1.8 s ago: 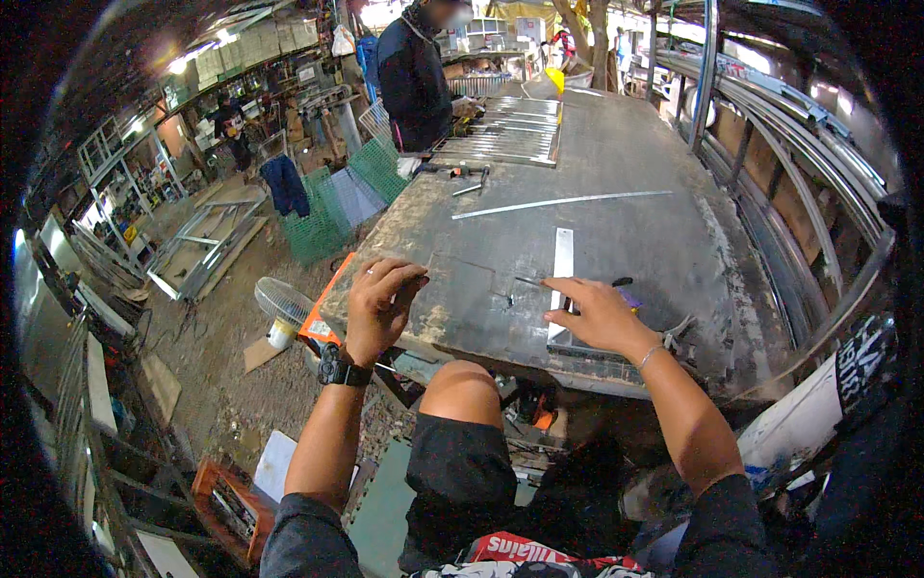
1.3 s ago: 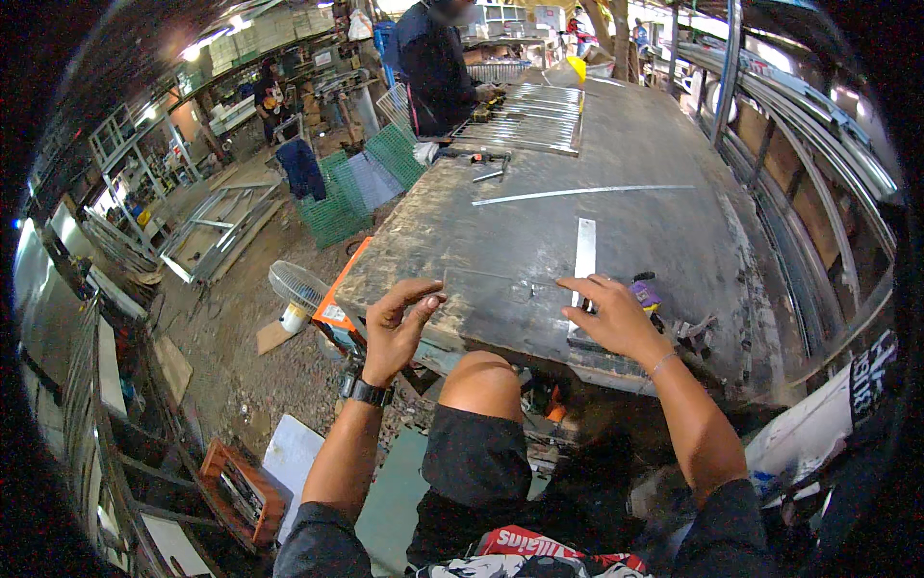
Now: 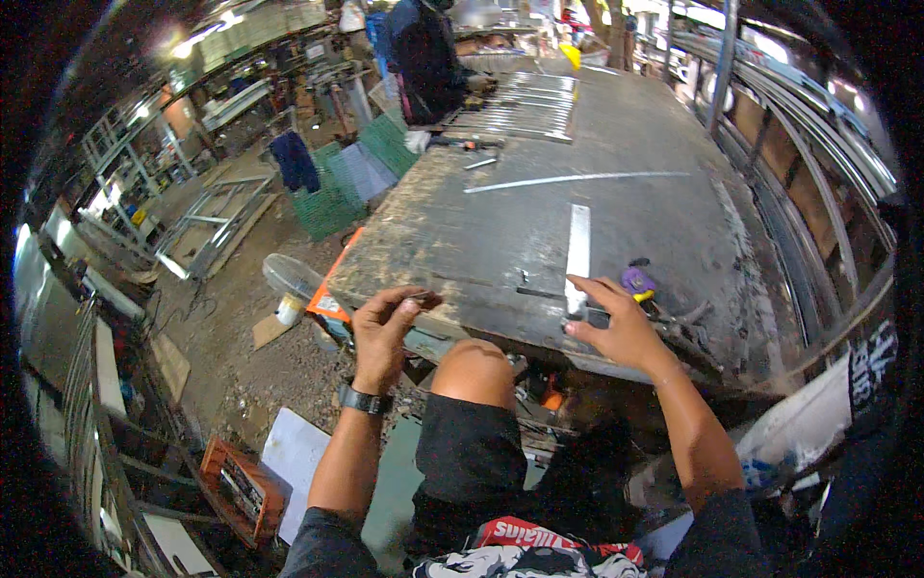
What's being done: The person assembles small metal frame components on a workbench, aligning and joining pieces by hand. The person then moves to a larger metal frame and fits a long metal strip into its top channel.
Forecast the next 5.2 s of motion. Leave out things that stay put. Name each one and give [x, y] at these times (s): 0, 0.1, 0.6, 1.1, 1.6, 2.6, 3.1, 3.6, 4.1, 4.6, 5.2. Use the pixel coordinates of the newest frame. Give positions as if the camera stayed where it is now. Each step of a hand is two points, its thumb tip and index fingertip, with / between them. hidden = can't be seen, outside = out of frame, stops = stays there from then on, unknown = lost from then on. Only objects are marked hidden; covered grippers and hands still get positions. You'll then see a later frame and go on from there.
long metal strip with square bends: [563, 298] [563, 295] [569, 299] [575, 303] [576, 301] [570, 316] [560, 334] [579, 336] [589, 331] [578, 335] [569, 332]
left hand: [414, 302]/[419, 290] [419, 298]/[426, 286] [412, 284]/[429, 275] [406, 274]/[435, 275] [408, 286]/[424, 268] [435, 320]/[435, 310] [435, 323]/[431, 303] [444, 344]/[439, 307] [444, 336]/[443, 301] [452, 337]/[450, 302] [458, 333]/[473, 301]
right hand: [573, 326]/[571, 281] [551, 323]/[551, 268] [470, 273]/[473, 263] [479, 283]/[472, 264] [476, 280]/[469, 263] [596, 305]/[589, 297] [583, 348]/[577, 321] [688, 392]/[713, 371] [696, 388]/[702, 374] [689, 382]/[703, 366] [579, 356]/[577, 319]

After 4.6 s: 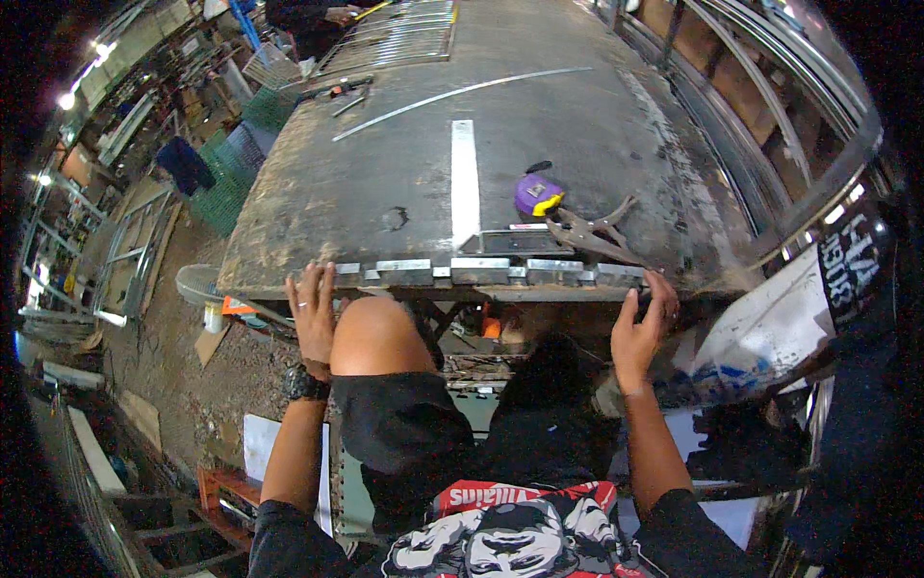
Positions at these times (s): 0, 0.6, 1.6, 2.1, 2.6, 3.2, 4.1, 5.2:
long metal strip with square bends: [481, 264] [469, 264] [457, 266] [455, 268] [466, 264] [466, 264] [466, 264] [436, 203]
left hand: [349, 301]/[334, 265] [351, 296]/[355, 258] [385, 270]/[364, 274] [386, 270]/[367, 268] [351, 271]/[343, 242] [363, 312]/[351, 262] [278, 376]/[266, 348] unknown
right hand: [627, 293]/[639, 273] [485, 289]/[471, 249] [428, 270]/[466, 270] [428, 272]/[466, 268] [464, 251]/[477, 244] [485, 286]/[472, 248] [481, 336]/[474, 311] [440, 195]/[440, 190]

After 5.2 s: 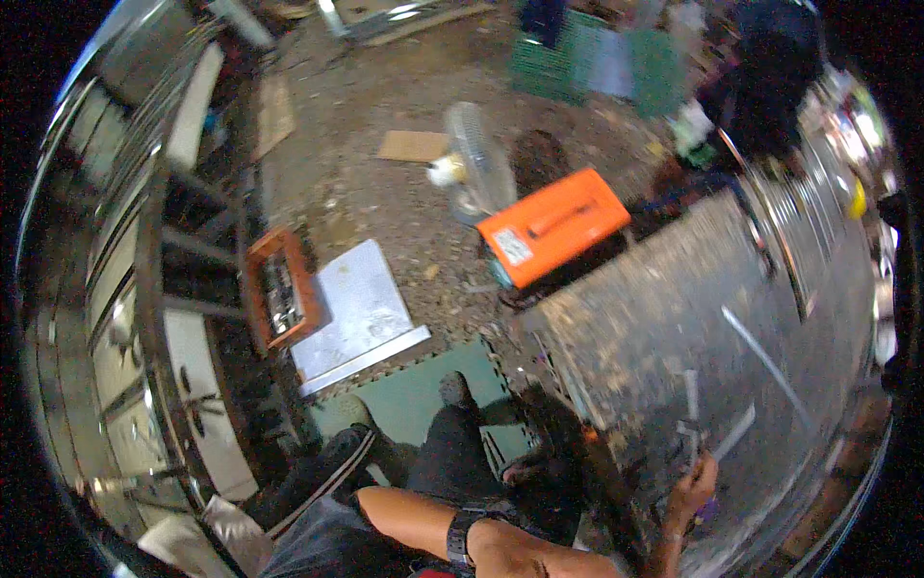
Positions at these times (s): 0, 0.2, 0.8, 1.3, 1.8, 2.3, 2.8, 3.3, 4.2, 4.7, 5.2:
long metal strip with square bends: [692, 433] [736, 411] [620, 22] [366, 13] [215, 56] [230, 35] [230, 19] [236, 5] outside outside outside
right hand: [699, 459]/[702, 447] [729, 408]/[728, 390] outside [384, 5]/[384, 10] [346, 87]/[349, 88] [397, 93]/[401, 99] outside outside outside outside outside

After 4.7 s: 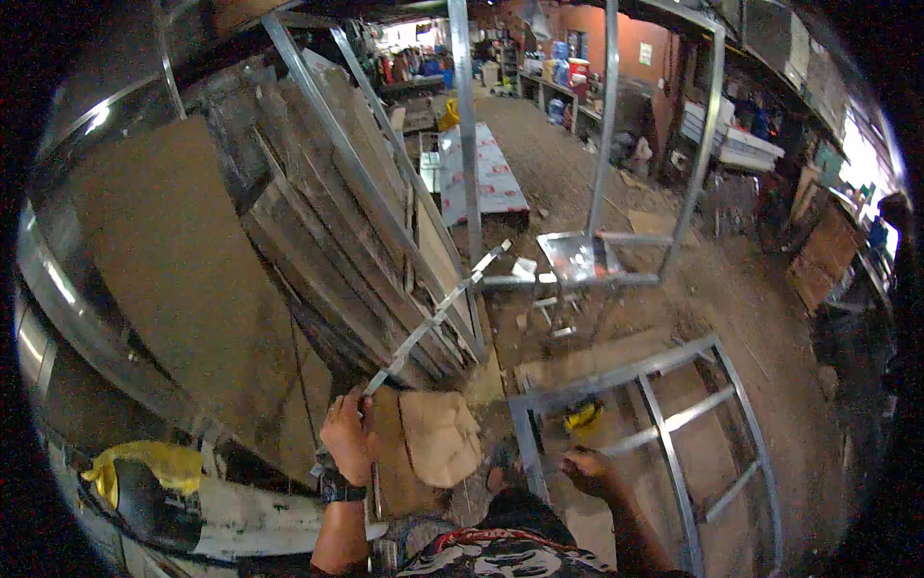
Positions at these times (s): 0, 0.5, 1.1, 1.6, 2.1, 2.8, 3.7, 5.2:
long metal strip with square bends: [423, 329] [399, 152] [357, 78] [309, 47] [274, 49] [283, 41] [288, 40] [291, 40]
left hand: [366, 403]/[359, 390] [356, 196]/[353, 186] [346, 103]/[351, 83] [282, 66]/[275, 52] [250, 49]/[242, 36] [263, 43]/[242, 32] [237, 51]/[230, 35] [248, 49]/[238, 43]
right hand: [560, 465]/[560, 454] [447, 158]/[453, 131] [374, 69]/[378, 63] [318, 44]/[321, 43] [291, 47]/[296, 46] [297, 40]/[299, 40] [299, 36]/[304, 35] [316, 34]/[306, 41]

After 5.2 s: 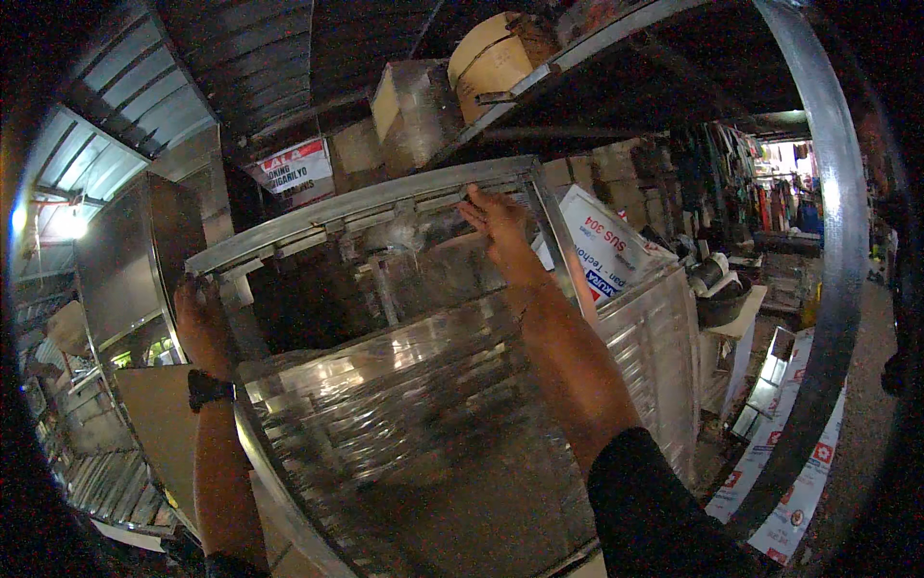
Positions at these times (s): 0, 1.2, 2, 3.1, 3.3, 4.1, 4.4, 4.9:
left hand: [210, 286]/[198, 277] [220, 282]/[201, 285] [227, 276]/[197, 288] [228, 273]/[194, 282] [228, 277]/[196, 281] [205, 283]/[180, 277] stops
right hand: [470, 186]/[471, 194] [491, 183]/[486, 193] [500, 186]/[494, 189] [503, 185]/[497, 191] [503, 185]/[494, 196] [476, 185]/[471, 188] [472, 185]/[468, 191] [468, 191]/[467, 195]

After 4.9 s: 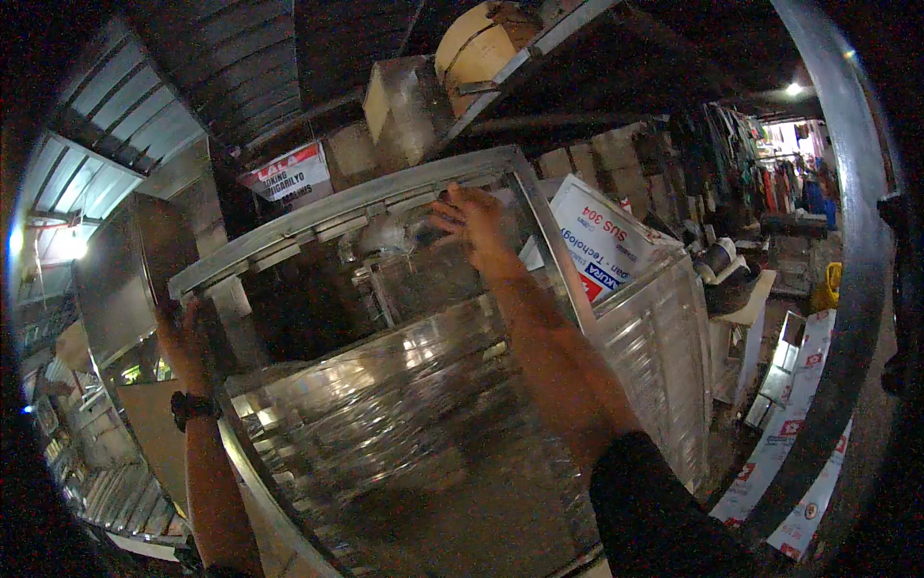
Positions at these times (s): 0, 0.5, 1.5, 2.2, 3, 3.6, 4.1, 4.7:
left hand: [191, 304]/[172, 297] [192, 302]/[170, 298] [206, 294]/[184, 301] [206, 298]/[187, 299] [235, 296]/[230, 287] [253, 275]/[224, 282] [251, 264]/[249, 268] [244, 265]/[252, 269]
right hand: [449, 187]/[450, 192] [442, 187]/[447, 194] [480, 182]/[469, 189] [484, 176]/[477, 181] [491, 177]/[485, 182] [495, 174]/[485, 181] [492, 174]/[484, 183] [483, 176]/[478, 186]

